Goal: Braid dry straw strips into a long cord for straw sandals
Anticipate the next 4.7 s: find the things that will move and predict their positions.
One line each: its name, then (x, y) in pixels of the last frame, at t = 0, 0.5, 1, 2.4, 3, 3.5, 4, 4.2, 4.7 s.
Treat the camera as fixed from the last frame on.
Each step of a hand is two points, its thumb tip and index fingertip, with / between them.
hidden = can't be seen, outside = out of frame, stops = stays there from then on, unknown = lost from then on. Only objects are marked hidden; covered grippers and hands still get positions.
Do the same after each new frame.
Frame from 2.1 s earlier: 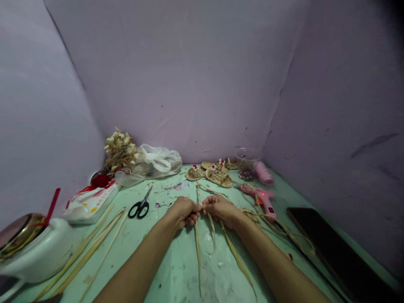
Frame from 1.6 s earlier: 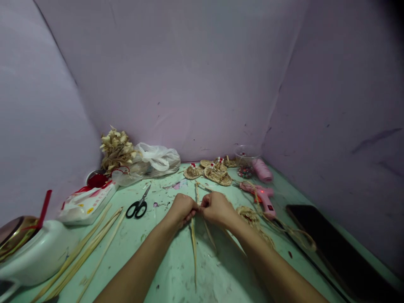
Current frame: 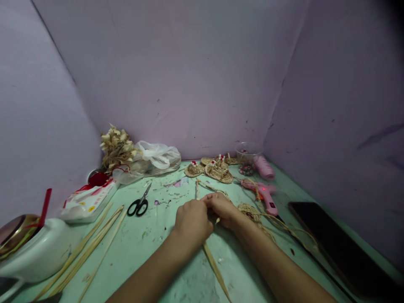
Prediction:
braided straw cord with loose ends: (198, 198) (200, 207) stops
left hand: (208, 222)/(209, 218) (200, 206)/(202, 209) (199, 208)/(198, 210) (194, 213)/(194, 217) (195, 208)/(195, 214) (198, 212)/(197, 213) (197, 211)/(192, 209) (195, 212)/(192, 209) (196, 211)/(196, 211)
right hand: (202, 208)/(201, 206) (200, 206)/(201, 203) (205, 209)/(203, 210) (200, 209)/(202, 211) (200, 211)/(201, 207) (202, 213)/(202, 210) (205, 216)/(202, 217) (204, 221)/(200, 222) (200, 211)/(199, 212)

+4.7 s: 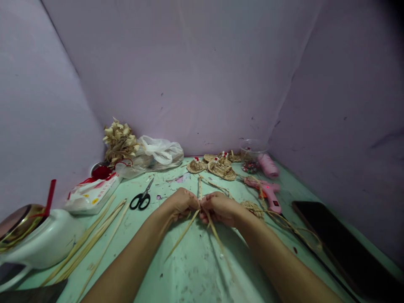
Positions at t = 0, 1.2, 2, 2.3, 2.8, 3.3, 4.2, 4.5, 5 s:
thin pale straw strip: (106, 249) (105, 243) (166, 238) (169, 246) (172, 240) (171, 247) (174, 255) (169, 238) (174, 254)
left hand: (199, 207)/(198, 207) (118, 214)/(117, 213) (186, 211)/(188, 214) (193, 211)/(192, 215) (197, 211)/(193, 218) (194, 210)/(193, 211) (193, 210)/(193, 217) (192, 207)/(193, 211) (194, 210)/(194, 217)

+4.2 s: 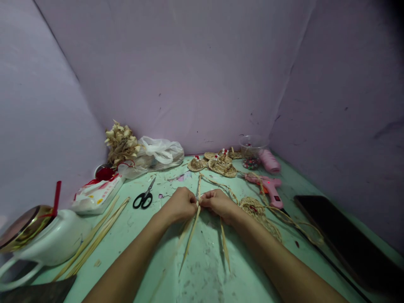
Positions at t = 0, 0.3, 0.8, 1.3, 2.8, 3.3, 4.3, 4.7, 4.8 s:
thin pale straw strip: (175, 251) (170, 234) (175, 249) (211, 249) (229, 238) (225, 241) (216, 246) (225, 246) (226, 247)
left hand: (194, 208)/(194, 214) (193, 205)/(195, 209) (194, 208)/(195, 214) (198, 207)/(198, 210) (202, 210)/(202, 209) (200, 209)/(193, 205) (201, 209)/(199, 211) stops
right hand: (200, 205)/(202, 207) (201, 205)/(202, 207) (201, 204)/(202, 206) (201, 204)/(201, 205) (206, 208)/(206, 210) (208, 209)/(206, 211) (206, 214)/(208, 218) (203, 208)/(200, 212) (203, 206)/(200, 213)

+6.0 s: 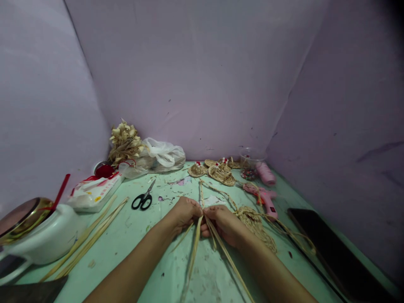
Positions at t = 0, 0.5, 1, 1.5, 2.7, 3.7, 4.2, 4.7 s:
thin pale straw strip: (229, 257) (230, 261) (226, 263) (229, 266) hidden (192, 259) (194, 260) (193, 271)
left hand: (201, 215)/(201, 215) (198, 216)/(201, 217) (196, 215)/(197, 218) (204, 226)/(204, 228) (203, 215)/(200, 217) (200, 215)/(199, 216) (198, 220)/(198, 224) (206, 226)/(207, 230)

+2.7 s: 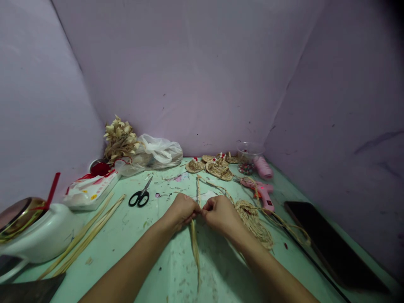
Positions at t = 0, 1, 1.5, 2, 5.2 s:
thin pale straw strip: hidden (188, 254) (191, 254) (190, 265) hidden
wide dry straw strip: (83, 232) (83, 232) (83, 232) (83, 232) (189, 205)
left hand: (199, 211)/(197, 212) (196, 210)/(196, 211) (195, 215)/(195, 219) (202, 221)/(204, 224) unknown
right hand: (204, 213)/(203, 216) (199, 210)/(202, 215) (200, 211)/(203, 215) (202, 212)/(203, 213) (175, 177)/(178, 174)

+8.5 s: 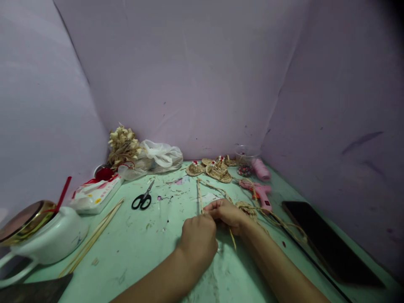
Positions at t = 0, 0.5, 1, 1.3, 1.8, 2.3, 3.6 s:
right hand: (207, 217)/(205, 214) (206, 216)/(207, 211) (214, 215)/(212, 216) (207, 216)/(207, 218) (211, 207)/(215, 213) (204, 217)/(207, 219) (208, 224)/(205, 222)

